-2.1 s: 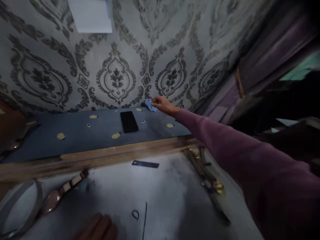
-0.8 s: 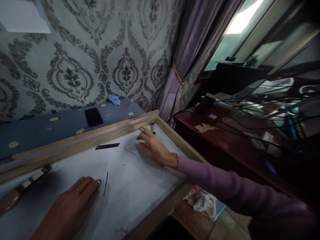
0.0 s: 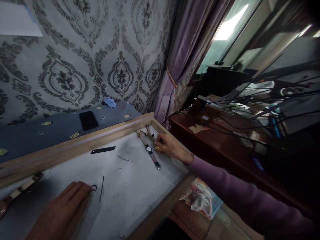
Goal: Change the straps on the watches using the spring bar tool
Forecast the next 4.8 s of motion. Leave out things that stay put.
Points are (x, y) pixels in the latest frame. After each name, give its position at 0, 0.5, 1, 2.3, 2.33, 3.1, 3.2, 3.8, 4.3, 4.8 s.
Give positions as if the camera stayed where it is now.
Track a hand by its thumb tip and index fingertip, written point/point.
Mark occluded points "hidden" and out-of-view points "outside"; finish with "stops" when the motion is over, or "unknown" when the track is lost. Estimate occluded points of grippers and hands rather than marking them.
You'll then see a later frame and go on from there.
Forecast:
gold watch with olive strap: (158, 148) (138, 188) (95, 196) (90, 209) (90, 210) (91, 203) (92, 204) (94, 203) (94, 205) (101, 212)
olive watch strap piece: (149, 131) (149, 131) (149, 130) (113, 195) (112, 195) (112, 187) (110, 187) (108, 190) (110, 193) (130, 165)
left hand: (85, 198)/(92, 191) (132, 185)/(130, 166) (94, 192)/(87, 204) (90, 213)/(82, 216) (89, 213)/(82, 217) (95, 204)/(96, 209) (96, 203)/(96, 209) (98, 201)/(100, 208) (99, 204)/(98, 214) (104, 214)/(97, 225)
right hand: (154, 142)/(158, 144) (127, 179)/(136, 178) (150, 137)/(149, 135) (115, 189)/(117, 188) (115, 190)/(118, 189) (114, 199)/(112, 202) (111, 197)/(110, 199) (103, 194)/(106, 197) (105, 195)/(110, 201) (126, 168)/(131, 173)

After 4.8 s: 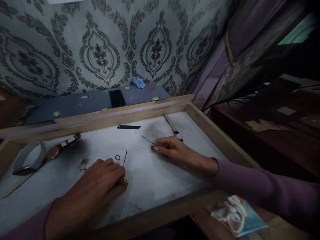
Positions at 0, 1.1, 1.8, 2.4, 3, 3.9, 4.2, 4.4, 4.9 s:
olive watch strap piece: (154, 148) (153, 148) (167, 158) (166, 159) (165, 159) (148, 164) (135, 168) (139, 172) (137, 158)
left hand: (125, 183)/(118, 189) (144, 146)/(142, 151) (155, 145)/(152, 153) (155, 145)/(152, 153) (151, 144)/(149, 152) (125, 171)/(119, 179) (123, 177)/(118, 187) (125, 172)/(120, 181) (125, 171)/(122, 179)
right hand: (151, 149)/(156, 155) (153, 147)/(154, 150) (150, 144)/(154, 148) (149, 146)/(153, 149) (153, 142)/(149, 147) (139, 172)/(136, 170) (124, 178)/(122, 178) (131, 168)/(124, 171) (128, 156)/(122, 161)

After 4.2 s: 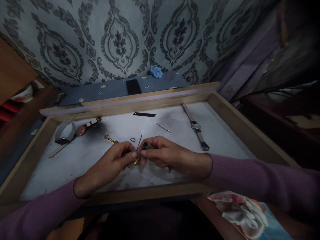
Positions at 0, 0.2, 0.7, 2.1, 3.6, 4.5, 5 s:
olive watch strap piece: (151, 147) (154, 151) (153, 138) (166, 136) (159, 149) stops
left hand: (140, 152)/(135, 160) (142, 148)/(137, 156) (142, 147)/(139, 154) (161, 146)/(159, 154) (101, 130)/(101, 135) unknown
right hand: (141, 154)/(139, 154) (147, 146)/(140, 148) (145, 136)/(139, 139) (159, 117)/(156, 124) (151, 136)/(146, 131) (158, 145)/(148, 140) (200, 137)/(199, 134)

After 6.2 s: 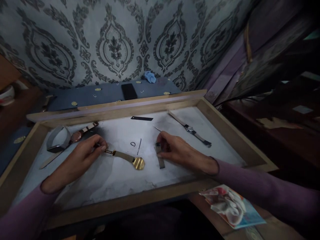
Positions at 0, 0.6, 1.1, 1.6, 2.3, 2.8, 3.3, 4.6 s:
olive watch strap piece: (160, 155) (156, 154) (156, 154) (158, 142) (163, 149) (159, 146) (158, 146) (161, 148)
left hand: (107, 145)/(104, 150) (107, 145)/(104, 151) (106, 145)/(104, 150) (132, 148)/(132, 154) (158, 141)/(155, 149) (158, 144)/(156, 150) (158, 144)/(155, 151) (150, 150)/(147, 151)
right hand: (159, 155)/(159, 145) (154, 147)/(152, 149) (154, 147)/(149, 145) (154, 146)/(158, 151) (158, 142)/(160, 152) (157, 144)/(160, 154) (157, 145)/(160, 155) (156, 143)/(151, 148)

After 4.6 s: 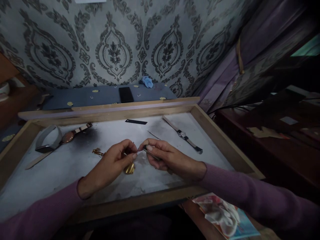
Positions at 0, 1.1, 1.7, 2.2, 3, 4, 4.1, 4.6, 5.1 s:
gold watch with olive strap: (130, 169) (128, 161) (129, 158) (129, 157) (129, 157) (130, 159) (130, 159) (131, 159) (128, 158)
olive watch strap piece: (150, 151) (148, 159) (141, 157) (137, 155) (136, 156) (136, 158) stops
left hand: (139, 154)/(136, 154) (129, 164)/(125, 169) (130, 155)/(127, 164) (130, 154)/(128, 164) (133, 158)/(127, 167) (134, 157)/(130, 167) (134, 157)/(130, 166) (135, 157)/(129, 167) (138, 163)/(131, 166)
right hand: (145, 147)/(141, 152) (141, 154)/(142, 162) (135, 152)/(137, 160) (135, 153)/(137, 162) (133, 155)/(139, 165) (134, 158)/(140, 170) (134, 158)/(140, 170) (134, 159)/(147, 170) (134, 159)/(128, 153)

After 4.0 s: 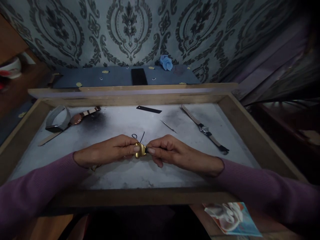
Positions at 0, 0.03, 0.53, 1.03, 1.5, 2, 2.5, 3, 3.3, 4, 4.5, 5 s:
gold watch with olive strap: (140, 150) (140, 150) (141, 151) (138, 150) (136, 149) (135, 152) (135, 150) (133, 148) (131, 148) stops
olive watch strap piece: (147, 151) (148, 151) (148, 151) (146, 152) (145, 153) (145, 156) (145, 154) (161, 163) (159, 164) (158, 161) stops
flat black blade: (149, 109) (149, 109) (149, 109) (149, 109) (149, 109) (149, 109) (149, 109) (147, 110) (151, 105) (161, 138) (153, 141) (155, 141)
left hand: (145, 149)/(139, 158) (145, 149)/(139, 158) (147, 149)/(138, 159) (150, 157)/(141, 159) (148, 157)/(142, 158) (148, 158)/(139, 162) (146, 157)/(139, 160) (143, 157)/(138, 159) (143, 156)/(138, 158) (142, 154)/(137, 157) stops
right hand: (146, 151)/(151, 164) (146, 151)/(151, 164) (146, 152)/(159, 165) (146, 152)/(138, 144) (147, 152)/(139, 128) (147, 158)/(137, 128) (148, 148)/(137, 130) (156, 113)/(154, 111) (158, 112)/(150, 104) (155, 141)/(159, 140) (156, 144)/(155, 145) (154, 142)/(153, 144)

